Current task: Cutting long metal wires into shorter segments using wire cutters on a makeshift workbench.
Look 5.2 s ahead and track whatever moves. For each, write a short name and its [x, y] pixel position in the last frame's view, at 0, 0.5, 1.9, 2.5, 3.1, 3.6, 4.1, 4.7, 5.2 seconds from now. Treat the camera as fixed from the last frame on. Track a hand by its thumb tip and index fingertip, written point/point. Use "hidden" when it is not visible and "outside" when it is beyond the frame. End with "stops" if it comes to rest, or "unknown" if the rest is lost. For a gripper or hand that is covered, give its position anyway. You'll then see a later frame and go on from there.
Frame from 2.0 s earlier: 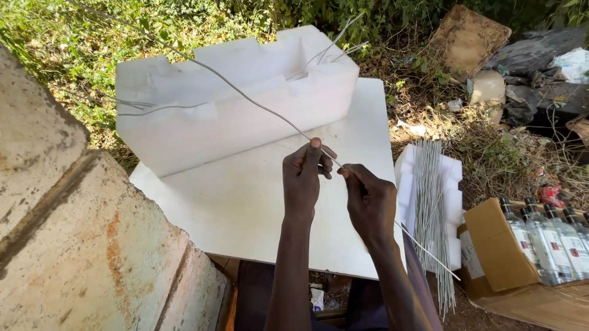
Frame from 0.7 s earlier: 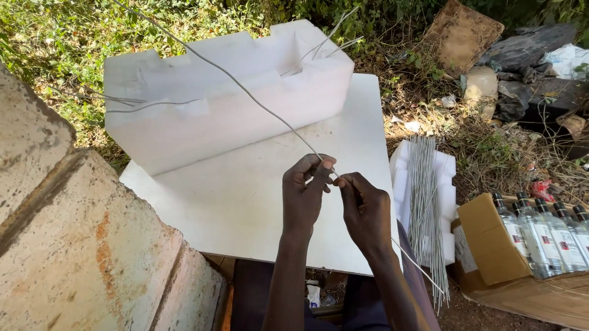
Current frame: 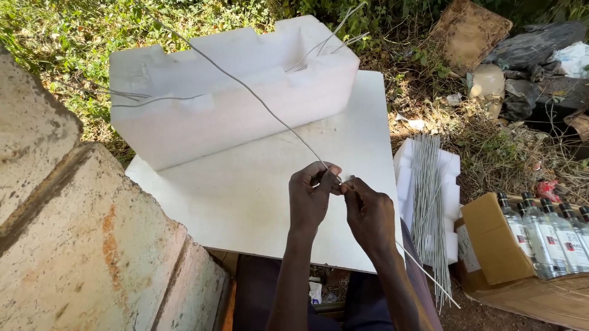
long metal wire: [311, 150] [312, 170] [329, 168] [338, 186] [329, 188] [330, 186] [328, 186] [326, 187] [324, 191]
left hand: [335, 168]/[341, 174] [295, 158]/[311, 159] [300, 151]/[322, 148] [304, 159]/[310, 152] [297, 161]/[303, 166] [292, 158]/[313, 171] [298, 163]/[317, 182] [305, 168]/[318, 161] [319, 183]/[326, 171]
right hand: [348, 188]/[342, 195] [360, 200]/[355, 208] [346, 185]/[338, 183] [353, 194]/[342, 191] [345, 196]/[336, 197] [344, 197]/[337, 197] [342, 196]/[336, 190] [339, 200]/[331, 198] [336, 198]/[327, 209]

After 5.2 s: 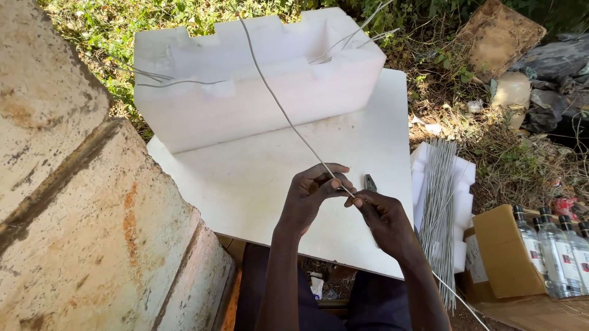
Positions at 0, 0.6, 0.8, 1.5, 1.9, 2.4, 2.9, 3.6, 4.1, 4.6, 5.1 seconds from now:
long metal wire: [344, 188] [342, 191] [341, 189] [342, 189] [350, 190] [350, 189] [353, 191] [339, 175] [348, 182] [343, 178] [374, 193]
left hand: [339, 180]/[347, 168] [335, 177]/[344, 176] [334, 172]/[343, 175] [330, 169]/[338, 170] [343, 177]/[346, 180] [345, 176]/[350, 181] [347, 175]/[349, 180] [342, 170]/[348, 171] [364, 186]/[368, 185] [363, 182]/[366, 182] [300, 159]/[318, 150]
right hand: [355, 196]/[345, 206] [349, 194]/[346, 214] [349, 193]/[346, 212] [350, 196]/[344, 209] [352, 192]/[352, 208] [355, 189]/[362, 212] [356, 191]/[358, 209] [390, 192]/[383, 193] [371, 194]/[371, 212] [370, 191]/[375, 213] [399, 203]/[396, 217]

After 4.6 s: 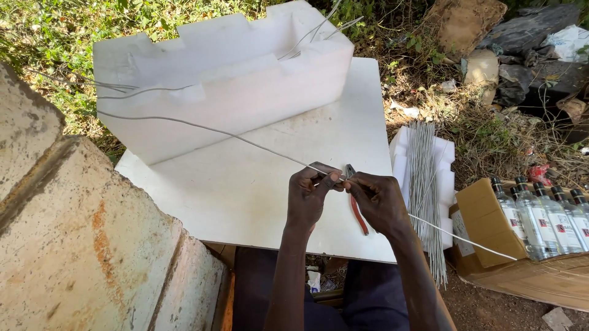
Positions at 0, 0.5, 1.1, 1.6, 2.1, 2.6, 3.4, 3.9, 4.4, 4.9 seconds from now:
long metal wire: [319, 171] [351, 182] [373, 198] [378, 202] [379, 203] [388, 202] [391, 223] [393, 223] [405, 213] [398, 229]
left hand: [339, 173]/[342, 172] [275, 157]/[292, 146] [298, 156]/[313, 155] [297, 155]/[312, 158] [295, 158]/[309, 161] [259, 158]/[268, 151] [292, 158]/[304, 160] [294, 158]/[305, 159] [275, 158]/[299, 160] [301, 158]/[312, 161]
right hand: [347, 181]/[353, 202] [377, 189]/[376, 204] [335, 175]/[329, 167] [336, 177]/[331, 173] [333, 176]/[323, 176] [348, 185]/[342, 187] [335, 185]/[340, 203] [339, 182]/[345, 200] [343, 182]/[345, 197] [334, 182]/[332, 189]

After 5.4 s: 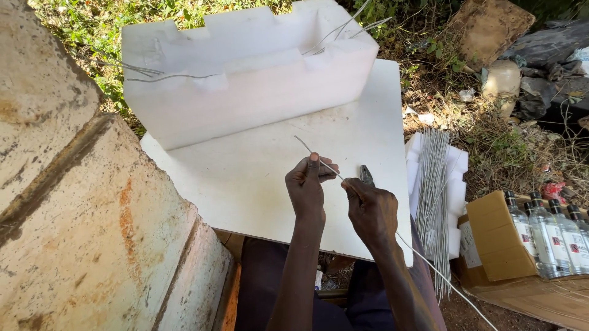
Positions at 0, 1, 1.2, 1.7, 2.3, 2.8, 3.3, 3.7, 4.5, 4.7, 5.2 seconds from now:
long metal wire: [405, 243] [411, 235] [412, 232] [408, 217] [397, 218] [391, 204] [391, 201] [377, 197] [366, 188] [370, 193] [374, 196]
left hand: [314, 154]/[329, 162] [296, 154]/[311, 158] [301, 154]/[314, 158] [276, 150]/[290, 149] [310, 151]/[326, 161] [278, 159]/[290, 160] [323, 159]/[338, 165] [317, 156]/[332, 165] [318, 153]/[328, 151] [317, 154]/[325, 150] [322, 160]/[325, 156]
right hand: [346, 182]/[344, 192] [348, 187]/[343, 190] [352, 188]/[346, 197] [359, 187]/[355, 200] [354, 186]/[346, 192] [375, 199]/[370, 210] [363, 186]/[362, 197] [359, 182]/[358, 198] [362, 182]/[361, 200] [365, 188]/[364, 204] [366, 190]/[363, 200]

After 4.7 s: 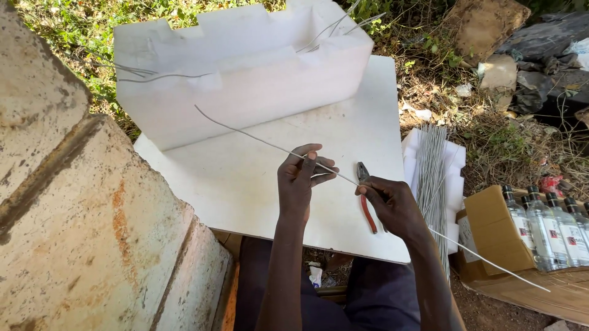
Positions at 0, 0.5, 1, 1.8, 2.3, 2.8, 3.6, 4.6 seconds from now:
long metal wire: [366, 190] [371, 193] [389, 204] [496, 54] [349, 136] [256, 165] [258, 175] [250, 173]
red-handled pliers: [367, 196] [367, 196] [367, 196] [367, 196] [367, 196] [362, 185] [383, 205] [372, 175]
left hand: [313, 152]/[321, 148] [318, 158]/[321, 154] [292, 154]/[311, 149] [361, 176]/[362, 158] [272, 163]/[270, 154] [292, 167]/[292, 157] [312, 164]/[311, 170] [310, 165]/[307, 172]
right hand: [362, 185]/[361, 201] [363, 187]/[360, 197] [366, 188]/[362, 199] outside/[554, 5] [406, 125]/[395, 126] [351, 192]/[371, 178] [369, 212]/[382, 191] [373, 183]/[372, 156]

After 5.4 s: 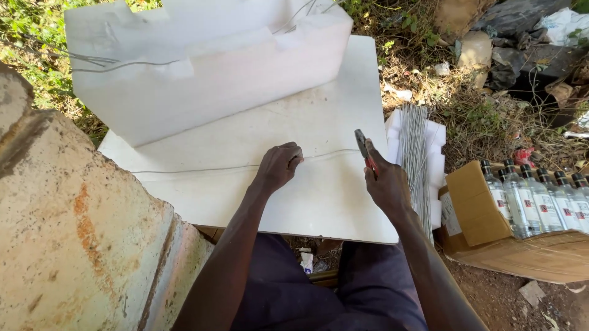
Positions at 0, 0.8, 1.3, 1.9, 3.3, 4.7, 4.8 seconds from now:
red-handled pliers: [368, 160] [364, 159] [373, 168] [365, 165] [383, 170] [370, 173] [364, 172]
right hand: [367, 171]/[365, 142] [364, 169]/[361, 143] [366, 179]/[372, 153] [365, 182]/[365, 152] [377, 187]/[386, 161] [370, 185]/[371, 163] [365, 186]/[365, 161]

